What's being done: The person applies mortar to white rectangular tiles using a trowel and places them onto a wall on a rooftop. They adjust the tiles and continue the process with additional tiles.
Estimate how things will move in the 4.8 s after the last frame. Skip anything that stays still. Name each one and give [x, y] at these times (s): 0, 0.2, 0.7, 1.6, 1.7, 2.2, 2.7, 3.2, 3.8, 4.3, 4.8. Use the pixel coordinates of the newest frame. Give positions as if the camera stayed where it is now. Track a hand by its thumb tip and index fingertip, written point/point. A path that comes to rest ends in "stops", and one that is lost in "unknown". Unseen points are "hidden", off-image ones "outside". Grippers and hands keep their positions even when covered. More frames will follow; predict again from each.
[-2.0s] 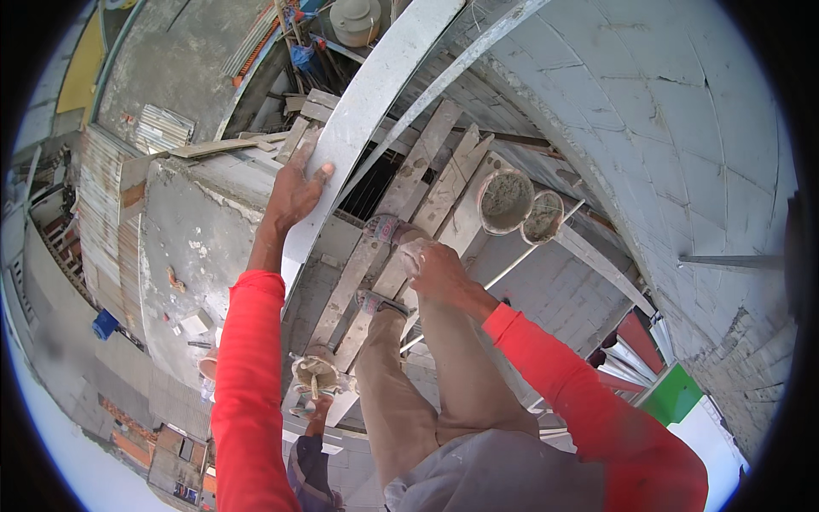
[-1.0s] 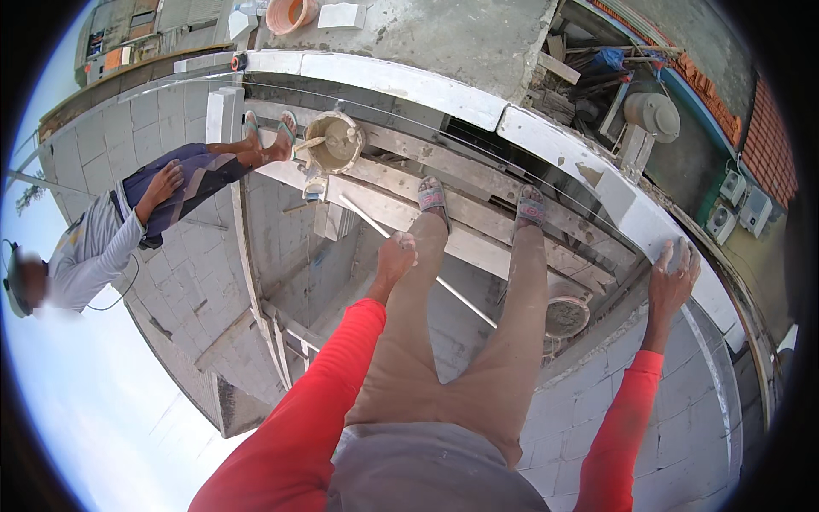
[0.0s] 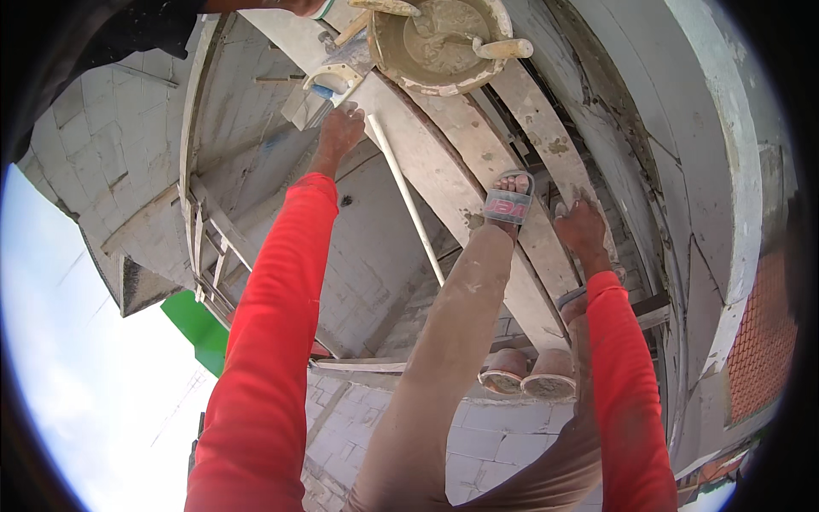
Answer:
hammer with wooden handle: [347, 35] [347, 35] [370, 97] [472, 418] [502, 462] outside [702, 503] [701, 489] [696, 498] [695, 494] outside
left hand: [360, 111]/[355, 105] [355, 57]/[349, 50] [350, 38]/[337, 27] [440, 419]/[432, 398] [474, 481]/[462, 452] unknown
right hand: [560, 213]/[575, 192] [553, 187]/[572, 164] [542, 192]/[568, 169] [514, 415]/[516, 367] [526, 462]/[533, 429] outside [690, 480]/[684, 481] [691, 465]/[687, 466] [689, 472]/[685, 471] [689, 466]/[684, 469] [665, 504]/[663, 499]

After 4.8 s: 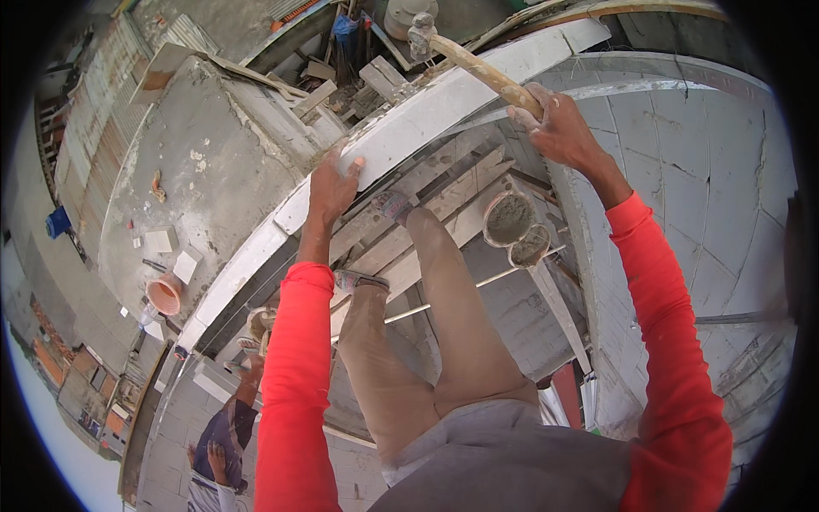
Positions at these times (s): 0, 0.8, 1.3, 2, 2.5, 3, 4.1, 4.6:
hammer with wooden handle: [473, 67] [408, 100] [368, 125] [456, 144] [511, 159] [510, 130] [482, 198] [438, 164]
left hand: [364, 159]/[347, 140] [359, 162]/[340, 155] [359, 164]/[341, 157] [354, 166]/[336, 156] [363, 161]/[341, 155] stops
right hand: [512, 106]/[522, 100] [349, 107]/[350, 99] [407, 171]/[421, 163] [459, 200]/[472, 205] [511, 161]/[495, 172] [512, 127]/[499, 136] [477, 242]/[488, 242] [460, 215]/[477, 209]

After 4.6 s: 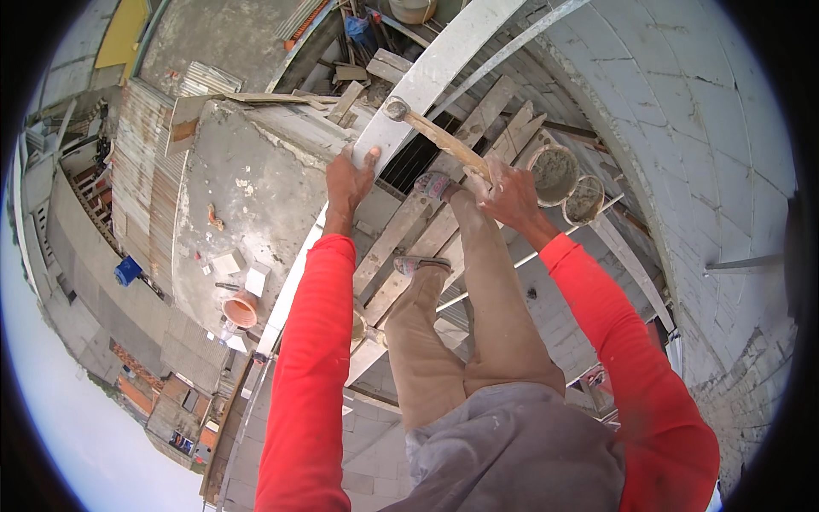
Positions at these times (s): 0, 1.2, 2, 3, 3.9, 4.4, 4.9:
hammer with wooden handle: [438, 137] [388, 209] [388, 210] [562, 269] [413, 232] [518, 195] [528, 282]
left hand: [377, 149]/[355, 150] [377, 151]/[355, 149] [377, 152]/[355, 150] [377, 310]/[364, 305] [441, 342]/[443, 340] [397, 344]/[394, 337] [294, 324]/[295, 315]
right hand: [474, 181]/[490, 171] [412, 248]/[414, 226] [416, 246]/[425, 237] [556, 287]/[566, 291] [443, 230]/[467, 206] [532, 213]/[552, 204] [523, 302]/[534, 297]

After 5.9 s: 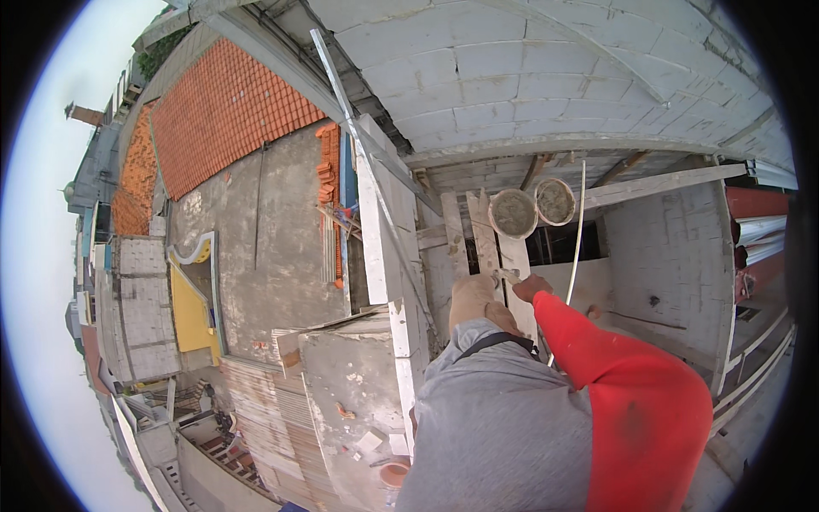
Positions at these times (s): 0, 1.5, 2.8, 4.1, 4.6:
hammer with wooden handle: [512, 280] [525, 289] [415, 296] [512, 372] [495, 372]
left hand: [415, 393]/[414, 393] [439, 380]/[442, 382] [492, 378]/[495, 377] [500, 368]/[503, 376] [501, 362]/[505, 368]
right hand: [518, 287]/[529, 288] [525, 291]/[542, 290] [417, 280]/[430, 261] [503, 368]/[504, 367] [487, 342]/[486, 340]

